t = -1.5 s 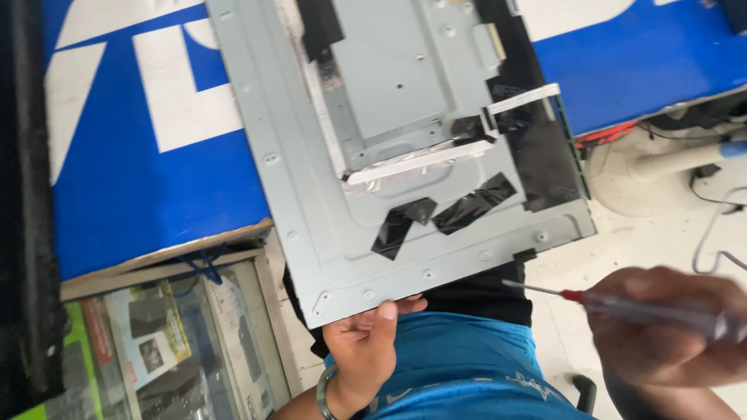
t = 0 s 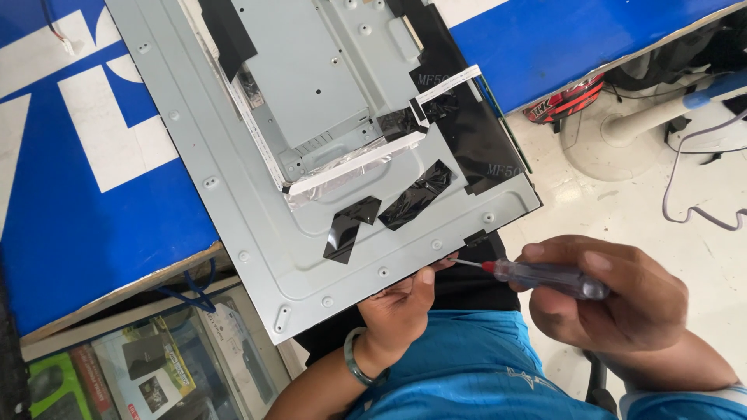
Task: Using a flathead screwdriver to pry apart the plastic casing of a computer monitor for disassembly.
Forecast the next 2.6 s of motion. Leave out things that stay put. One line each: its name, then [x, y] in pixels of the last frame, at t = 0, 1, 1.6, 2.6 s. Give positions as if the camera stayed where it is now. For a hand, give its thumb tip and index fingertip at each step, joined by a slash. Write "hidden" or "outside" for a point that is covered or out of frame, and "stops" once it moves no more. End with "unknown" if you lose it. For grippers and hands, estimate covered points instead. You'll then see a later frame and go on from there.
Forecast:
flathead screwdriver with clear and red handle: [531, 274] [510, 327] [458, 306] [632, 225]
left hand: [433, 272]/[432, 245] [436, 265]/[441, 249] [435, 266]/[429, 262] [432, 268]/[421, 236]
right hand: [546, 284]/[592, 249] [517, 376]/[526, 326] [446, 311]/[478, 342] [656, 239]/[668, 199]

